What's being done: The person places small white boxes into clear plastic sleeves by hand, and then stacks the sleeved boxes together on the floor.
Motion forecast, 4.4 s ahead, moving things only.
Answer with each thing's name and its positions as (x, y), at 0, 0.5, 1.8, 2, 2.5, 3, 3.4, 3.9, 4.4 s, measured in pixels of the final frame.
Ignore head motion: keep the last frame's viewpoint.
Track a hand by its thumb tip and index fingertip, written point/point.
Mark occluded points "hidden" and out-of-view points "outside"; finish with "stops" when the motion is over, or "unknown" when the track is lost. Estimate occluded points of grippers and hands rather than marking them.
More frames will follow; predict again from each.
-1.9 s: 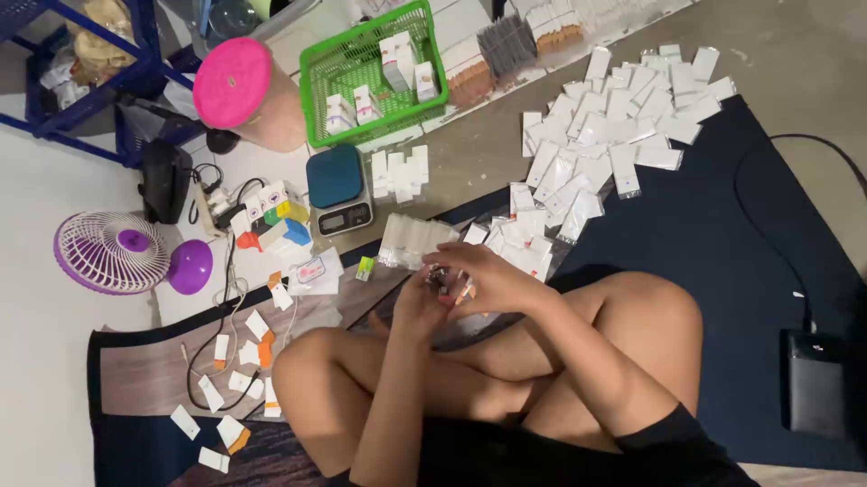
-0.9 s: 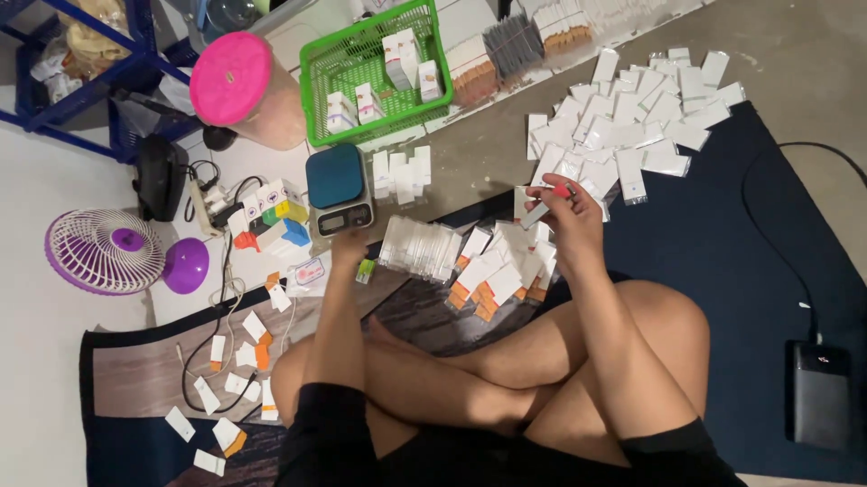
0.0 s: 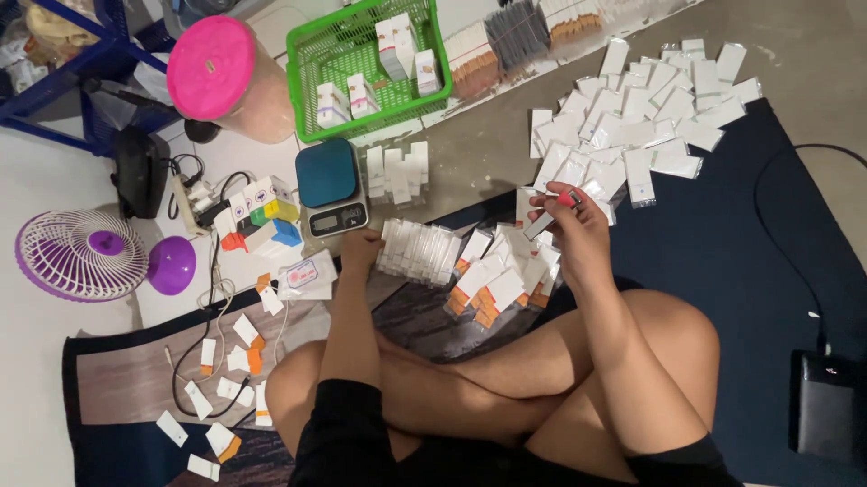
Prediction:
small metal and red stapler: (550, 214) (553, 214) (617, 259) stops
flat white box in clear sleeve: (400, 183) (396, 175) (460, 249) (471, 251) (484, 245) (470, 248) (466, 261) (464, 282) (465, 270)
left hand: (386, 240)/(384, 233) (408, 188)/(387, 185) (476, 241)/(460, 243) (460, 243)/(451, 237) (447, 252)/(447, 252) (465, 251)/(459, 240) (441, 255)/(441, 251) (438, 284)/(446, 283) (450, 270)/(446, 271)
right hand: (548, 203)/(550, 185) (546, 204)/(553, 183) (484, 250)/(482, 233) (489, 252)/(489, 230) (509, 239)/(507, 227) (501, 243)/(494, 231) (493, 264)/(480, 254) (494, 268)/(481, 271) (484, 275)/(479, 270)

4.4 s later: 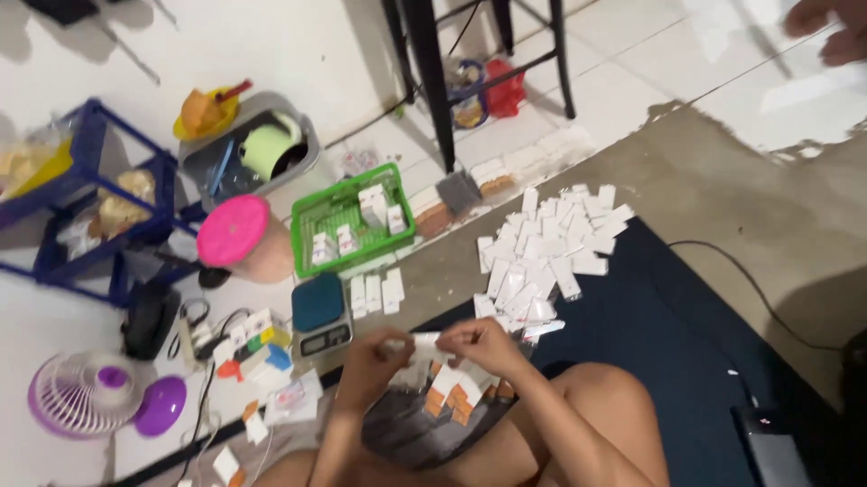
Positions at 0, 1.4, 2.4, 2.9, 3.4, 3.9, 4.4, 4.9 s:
small metal and red stapler: (542, 329) (542, 329) (542, 329) (542, 329) (542, 329) (542, 329) (526, 318) (536, 334)
flat white box in clear sleeve: (427, 348) (430, 314) (456, 355) (455, 346) (456, 349) (426, 360) (389, 383) (389, 388)
left hand: (413, 344)/(411, 346) (408, 304)/(410, 300) (451, 331)/(448, 335) (459, 335)/(453, 330) (463, 332)/(459, 330) (433, 350)/(431, 351) (389, 368)/(389, 367) (386, 376)/(388, 371)
right hand: (439, 344)/(435, 342) (445, 334)/(444, 326) (457, 331)/(455, 320) (459, 326)/(465, 315) (460, 326)/(456, 310) (500, 302)/(499, 293) (553, 320)/(553, 323) (556, 315)/(548, 309)

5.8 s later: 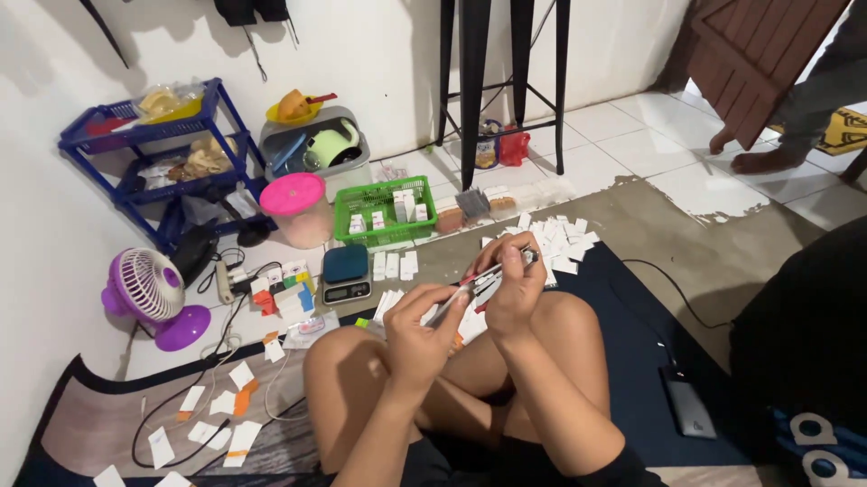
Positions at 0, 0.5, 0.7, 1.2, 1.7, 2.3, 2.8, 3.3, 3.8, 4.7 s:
small metal and red stapler: (496, 271) (498, 279) (490, 254) (461, 186) (483, 206) (483, 206) (485, 204) (467, 184) (443, 213) (461, 214)
flat white box in clear sleeve: (446, 307) (455, 311) (456, 303) (431, 274) (369, 305) (374, 321) hidden hidden hidden hidden
flat white box in clear sleeve: (406, 268) (406, 268) (406, 268) (406, 268) (406, 268) (406, 268) (403, 263) (420, 232) (422, 263) (447, 255)
left hand: (465, 294)/(464, 293) (465, 297)/(467, 296) (471, 291)/(470, 287) (435, 276)/(436, 269) (363, 300)/(360, 304) (372, 311)/(368, 314) (405, 283)/(402, 282) (437, 264)/(437, 249) (442, 265)/(436, 269) (430, 265)/(426, 263)
right hand: (512, 242)/(498, 261) (515, 249)/(506, 267) (525, 242)/(507, 262) (504, 209)/(490, 225) (510, 236)/(503, 250) (506, 245)/(498, 258) (498, 249)/(493, 261) (462, 252)/(459, 255) (439, 277)/(443, 281) (461, 271)/(464, 275)

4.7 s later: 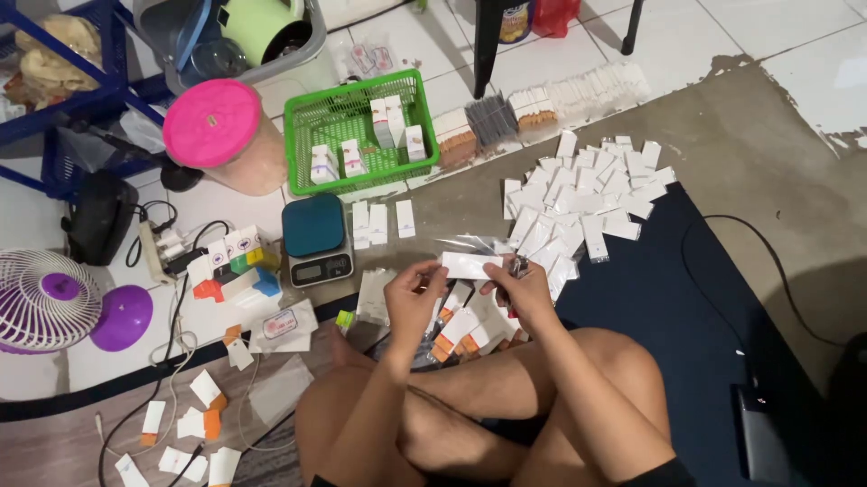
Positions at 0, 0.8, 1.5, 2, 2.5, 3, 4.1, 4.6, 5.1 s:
flat white box in clear sleeve: (471, 266) (469, 279) (464, 298) (455, 280) (448, 278) (451, 270) (473, 308) (477, 312) (476, 302)
left hand: (444, 271)/(438, 265) (456, 276)/(453, 268) (445, 293)/(453, 287) (446, 276)/(429, 248) (455, 276)/(450, 286) (439, 263)/(438, 276) (467, 290)/(466, 282) (466, 286)/(468, 281) (476, 286)/(464, 277)
right hand: (489, 267)/(493, 266) (483, 267)/(481, 262) (490, 288)/(484, 286) (477, 285)/(476, 275) (472, 284)/(472, 276) (473, 281)/(472, 275) (479, 284)/(479, 275) (483, 281)/(482, 279) (481, 276)/(486, 266)

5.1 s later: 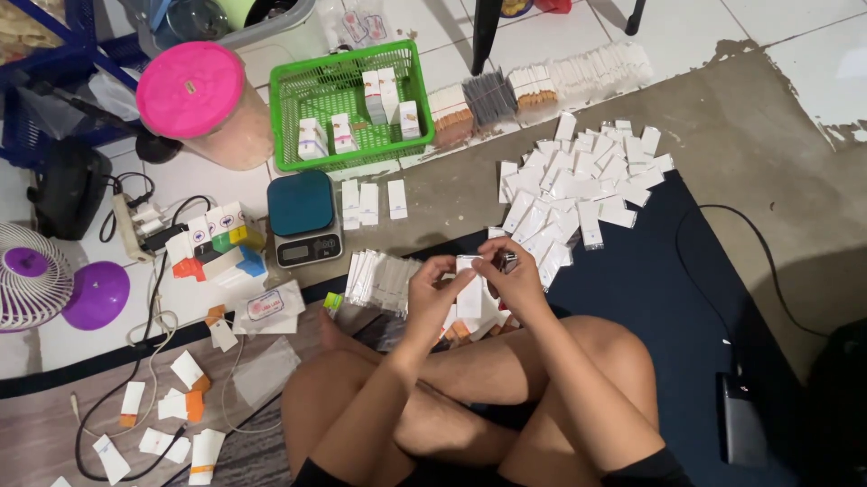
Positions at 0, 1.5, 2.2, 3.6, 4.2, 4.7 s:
small metal and red stapler: (504, 261) (521, 279) (519, 282) (539, 268) (537, 265) (519, 270)
flat white box in clear sleeve: (469, 287) (490, 293) (486, 297) (353, 279) hidden hidden
left hand: (469, 271)/(457, 261) (493, 287)/(490, 282) (495, 293)/(495, 291) (346, 249)/(345, 250) (401, 205)/(391, 204) (414, 198)/(407, 194)
right hand: (474, 260)/(480, 250) (546, 246)/(534, 267) (538, 247)/(529, 271) (556, 227)/(546, 251) (552, 223)/(542, 247) (527, 225)/(524, 249)

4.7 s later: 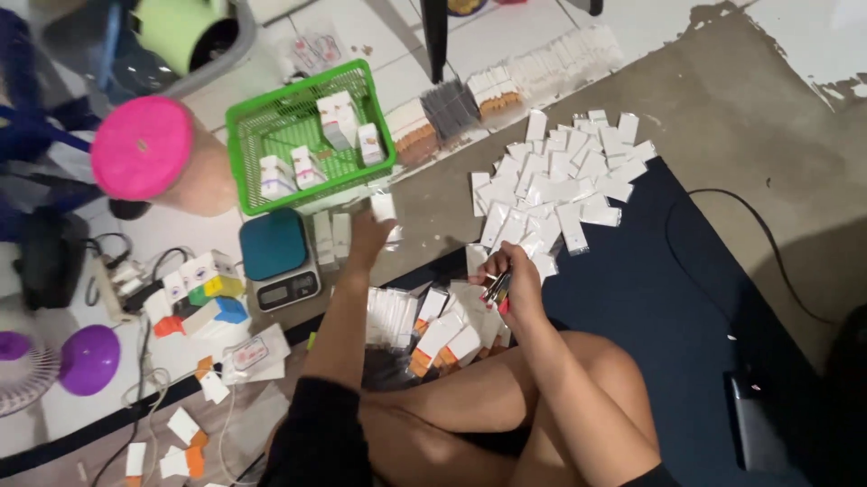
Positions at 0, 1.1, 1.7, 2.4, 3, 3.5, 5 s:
small metal and red stapler: (499, 289) (471, 287) (475, 289) (476, 286) (470, 289) (473, 294) (465, 293)
flat white box in clear sleeve: (385, 214) (404, 302) (411, 302) (414, 302) (411, 313) (405, 317) (394, 305)
left hand: (391, 219)/(384, 215) (390, 285)/(387, 279) (397, 290)/(391, 278) (402, 292)/(399, 286) (413, 299)/(408, 289) (405, 297)/(402, 287) (411, 287)/(404, 301)
right hand: (502, 240)/(502, 267) (442, 281)/(442, 277) (443, 279)/(445, 273) (442, 279)/(446, 272) (434, 290)/(437, 282) (439, 283)/(433, 277) (430, 294)/(434, 272)

